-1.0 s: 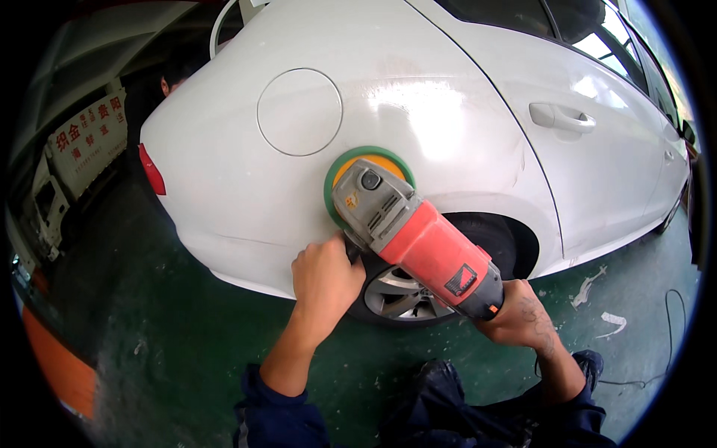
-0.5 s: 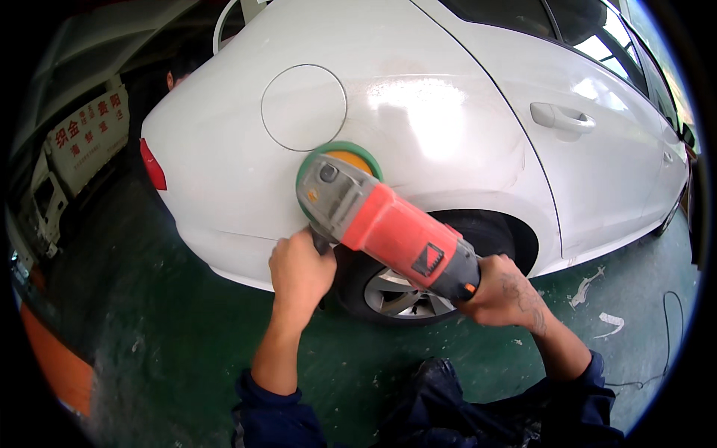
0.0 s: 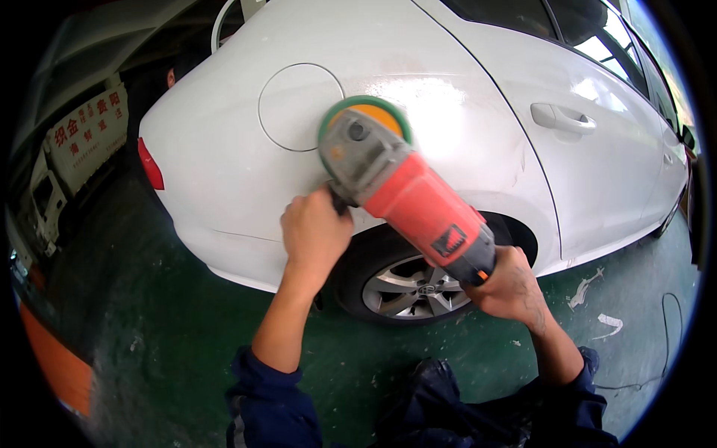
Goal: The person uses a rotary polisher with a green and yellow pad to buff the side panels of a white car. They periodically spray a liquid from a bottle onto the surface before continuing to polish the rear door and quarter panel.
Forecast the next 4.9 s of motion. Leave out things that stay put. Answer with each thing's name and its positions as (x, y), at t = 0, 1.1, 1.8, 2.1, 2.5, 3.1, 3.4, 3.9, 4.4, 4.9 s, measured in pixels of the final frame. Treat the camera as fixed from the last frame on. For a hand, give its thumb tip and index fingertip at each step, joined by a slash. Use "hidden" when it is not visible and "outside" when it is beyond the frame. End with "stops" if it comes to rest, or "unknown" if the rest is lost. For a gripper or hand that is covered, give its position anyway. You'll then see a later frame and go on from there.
red and grey rotary polisher with green and yellow pad: (403, 188) (357, 202) (362, 214) (351, 216) (341, 216) (349, 217) (342, 218) (420, 232) (380, 220) (375, 215)
left hand: (339, 205)/(336, 198) (297, 224)/(293, 212) (300, 234)/(296, 222) (289, 231)/(286, 220) (285, 233)/(281, 223) (287, 231)/(284, 220) (287, 232)/(282, 222) (355, 239)/(350, 228) (309, 234)/(304, 231) (308, 227)/(303, 225)
right hand: (472, 280)/(479, 272) (421, 279)/(426, 274) (421, 293)/(428, 284) (421, 290)/(436, 286) (407, 290)/(425, 276) (408, 290)/(414, 278) (409, 292)/(417, 281) (468, 322)/(475, 309) (440, 313)/(456, 299) (434, 310)/(451, 298)

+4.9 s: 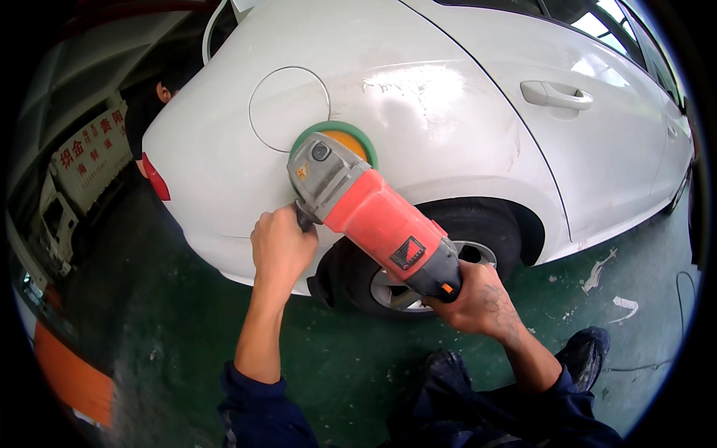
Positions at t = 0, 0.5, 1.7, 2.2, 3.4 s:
red and grey rotary polisher with green and yellow pad: (366, 209) (427, 231) (385, 275) (343, 320) (334, 303)
left hand: (303, 226)/(299, 224) (366, 251)/(361, 233) (366, 291)/(361, 291) (331, 334)/(317, 319) (303, 321)/(301, 316)
right hand: (430, 301)/(449, 288) (469, 313)/(473, 295) (460, 296)/(462, 281) (407, 330)/(408, 315) (358, 335)/(362, 323)

